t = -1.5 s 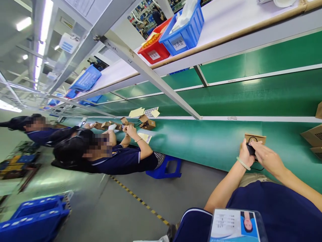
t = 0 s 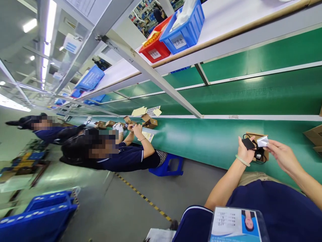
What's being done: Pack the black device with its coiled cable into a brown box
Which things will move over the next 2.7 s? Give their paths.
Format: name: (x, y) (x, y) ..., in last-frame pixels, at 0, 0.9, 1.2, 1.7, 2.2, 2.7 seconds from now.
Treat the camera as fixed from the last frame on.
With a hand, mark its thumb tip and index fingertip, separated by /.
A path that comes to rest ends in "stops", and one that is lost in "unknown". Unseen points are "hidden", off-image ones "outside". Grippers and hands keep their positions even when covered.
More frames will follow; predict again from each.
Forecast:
small white wipe: (262, 142) (254, 150) (255, 145) (252, 149) hidden hidden
right hand: (265, 146)/(260, 141) (259, 153)/(252, 149) (261, 156)/(255, 148) (260, 155)/(253, 149) (254, 158)/(246, 152) (255, 155)/(248, 150)

